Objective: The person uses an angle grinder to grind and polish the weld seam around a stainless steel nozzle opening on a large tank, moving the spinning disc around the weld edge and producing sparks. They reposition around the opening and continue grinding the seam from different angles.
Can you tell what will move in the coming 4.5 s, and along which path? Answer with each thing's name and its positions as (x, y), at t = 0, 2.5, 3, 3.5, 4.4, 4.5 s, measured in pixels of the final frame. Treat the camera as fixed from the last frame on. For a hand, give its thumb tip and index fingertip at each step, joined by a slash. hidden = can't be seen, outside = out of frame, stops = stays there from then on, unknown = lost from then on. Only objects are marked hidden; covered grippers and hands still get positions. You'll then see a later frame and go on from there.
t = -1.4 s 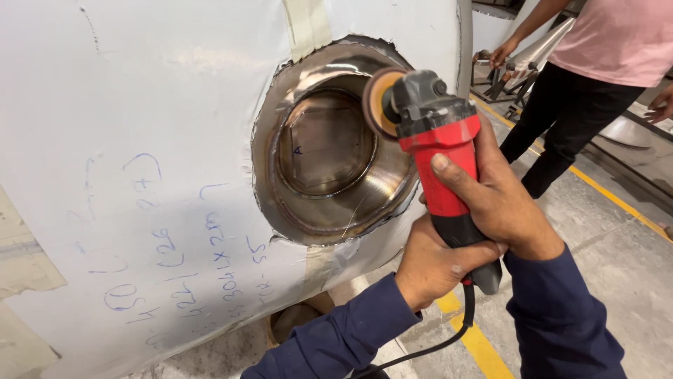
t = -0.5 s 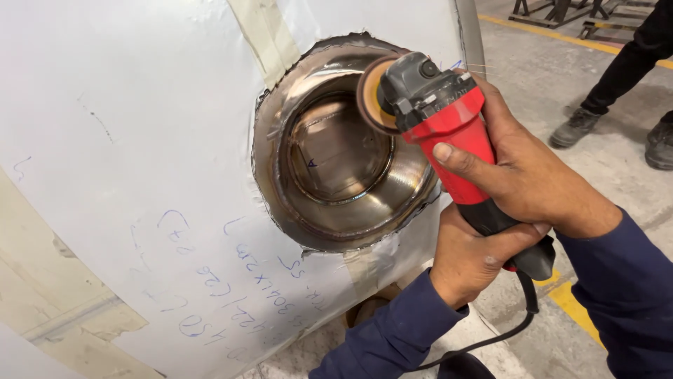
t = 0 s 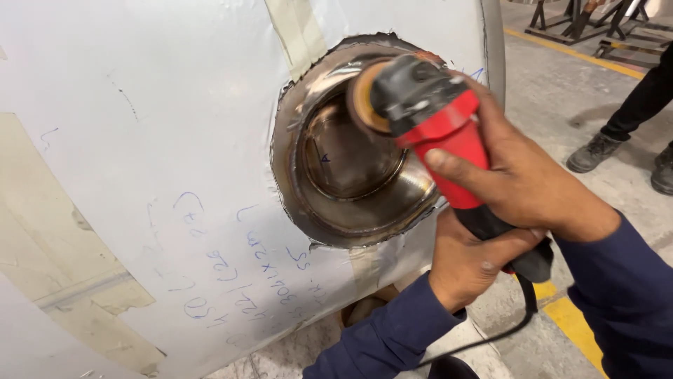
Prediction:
red and black angle grinder: (447, 142) outside outside outside (479, 168) (470, 164)
right hand: (432, 162)/(450, 74) outside/(445, 377) outside outside (455, 189)/(518, 107) (451, 191)/(505, 103)

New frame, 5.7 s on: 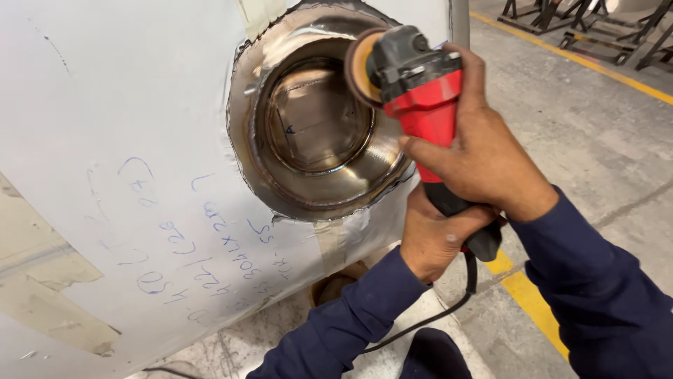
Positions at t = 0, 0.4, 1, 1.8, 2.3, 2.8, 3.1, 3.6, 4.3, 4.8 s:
red and black angle grinder: (429, 116) (437, 113) (428, 124) (416, 122) (457, 159) (443, 130) (418, 115) (450, 141) (399, 121) (435, 145)
left hand: (493, 211)/(492, 197) (499, 213)/(494, 194) (489, 214)/(487, 206) (483, 225)/(477, 204) (506, 265)/(502, 253) (497, 235)/(497, 223) (490, 219)/(488, 203) (504, 239)/(499, 227) (480, 221)/(473, 192) (494, 247)/(486, 238)
right hand: (407, 144)/(452, 45) (412, 140)/(461, 39) (405, 154)/(448, 54) (398, 158)/(447, 56) (436, 186)/(491, 102) (419, 158)/(475, 64) (398, 153)/(446, 46) (428, 169)/(484, 76) (387, 161)/(423, 49) (421, 178)/(471, 81)

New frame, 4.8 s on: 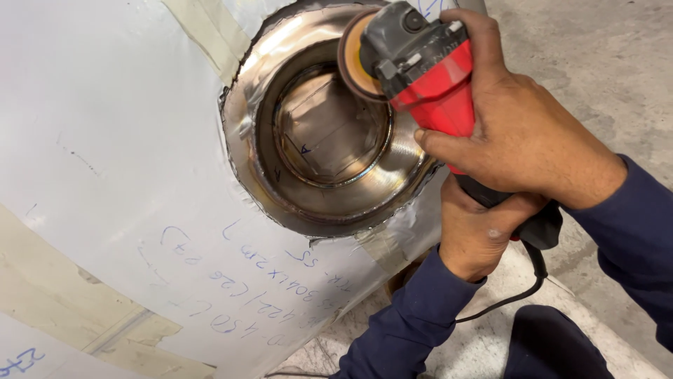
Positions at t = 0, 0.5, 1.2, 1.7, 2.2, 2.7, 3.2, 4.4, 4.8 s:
red and black angle grinder: (440, 100) (474, 125) (352, 107) (464, 98) (522, 306) (493, 246) (465, 240) (472, 246) (483, 236)
left hand: (540, 199)/(528, 190) (545, 219)/(540, 200) (479, 177)/(461, 146) (539, 204)/(531, 189) (550, 377)/(521, 322) (535, 308)/(496, 265) (517, 299)/(474, 253) (534, 304)/(488, 259) (540, 300)/(495, 250)
right hand: (431, 141)/(461, 13) (454, 153)/(502, 42) (352, 154)/(327, 26) (441, 135)/(494, 17) (509, 319)/(527, 285) (479, 286)/(510, 220) (450, 270)/(474, 201) (457, 279)/(477, 205) (466, 264)/(496, 195)

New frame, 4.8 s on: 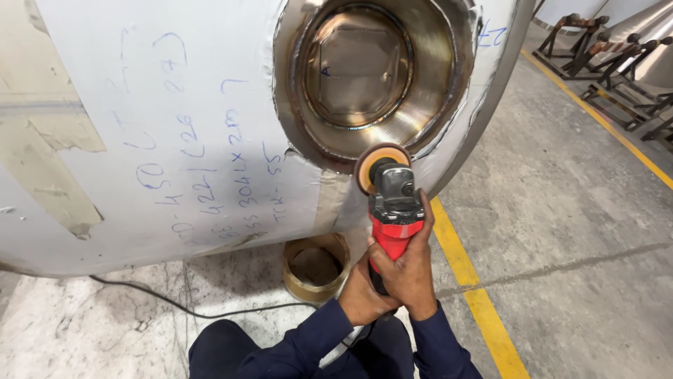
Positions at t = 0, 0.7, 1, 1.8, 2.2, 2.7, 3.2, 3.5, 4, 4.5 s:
red and black angle grinder: (395, 226) (357, 220) (386, 232) (423, 228) (403, 222) (349, 206) (376, 221) (407, 220) (365, 231) (414, 230)
left hand: (406, 300)/(394, 249) (388, 276)/(378, 233) (403, 292)/(391, 248) (434, 290)/(418, 247) (416, 286)/(401, 242) (383, 268)/(369, 222) (395, 281)/(379, 239) (417, 286)/(404, 241) (396, 278)/(388, 241) (428, 294)/(421, 250)
right hand: (371, 238)/(425, 193) (334, 237)/(382, 175) (362, 246)/(409, 193) (398, 239)/(451, 193) (380, 235)/(430, 186) (325, 225)/(369, 160) (350, 236)/(393, 179) (379, 235)/(426, 187) (348, 244)/(394, 190) (390, 242)/(441, 196)

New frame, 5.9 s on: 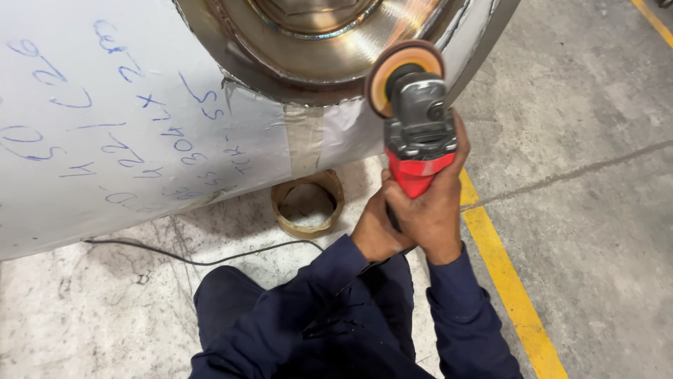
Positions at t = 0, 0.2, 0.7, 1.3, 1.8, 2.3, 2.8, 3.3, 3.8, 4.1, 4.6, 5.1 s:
red and black angle grinder: (420, 160) (408, 160) (326, 176) (387, 168) (391, 156) (307, 171) (353, 176) (380, 168) (345, 168) (316, 174) (373, 172) (404, 165)
left hand: (430, 232)/(415, 176) (418, 234)/(408, 182) (375, 231)/(361, 184) (411, 235)/(403, 192) (405, 236)/(391, 180) (365, 231)/(343, 181) (389, 233)/(379, 187) (395, 246)/(384, 190) (381, 248)/(365, 186) (374, 228)/(357, 182) (407, 242)/(392, 188) (421, 249)/(415, 193)
right hand: (387, 178)/(456, 115) (377, 175)/(442, 112) (300, 201)/(353, 115) (356, 187)/(417, 118) (360, 175)/(425, 108) (282, 199)/(335, 110) (322, 198)/(378, 119) (345, 189)/(408, 122) (316, 190)/(376, 114) (290, 200)/(342, 107) (341, 193)/(399, 118) (368, 186)/(437, 116)

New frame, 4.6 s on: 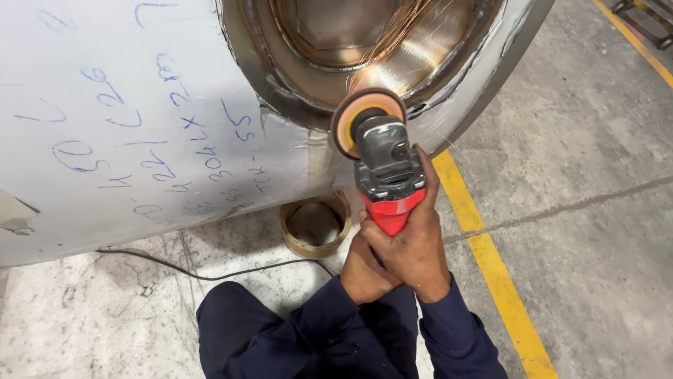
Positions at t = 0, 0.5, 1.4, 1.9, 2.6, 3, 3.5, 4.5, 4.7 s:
red and black angle grinder: (392, 198) (422, 192) (407, 208) (403, 203) (359, 208) (393, 209) (409, 211) (416, 208) (425, 202)
left hand: (423, 267)/(408, 213) (437, 274)/(430, 219) (423, 294)/(417, 253) (419, 289)/(410, 257) (391, 284)/(375, 230) (413, 283)/(405, 257) (426, 288)/(418, 256) (433, 273)/(418, 220) (437, 269)/(421, 219)
right hand: (362, 216)/(422, 149) (389, 211)/(458, 150) (401, 240)/(382, 223) (394, 230)/(376, 219) (347, 237)/(337, 214) (378, 235)/(368, 219) (393, 234)/(382, 218) (397, 227)/(391, 211) (405, 223)/(396, 209)

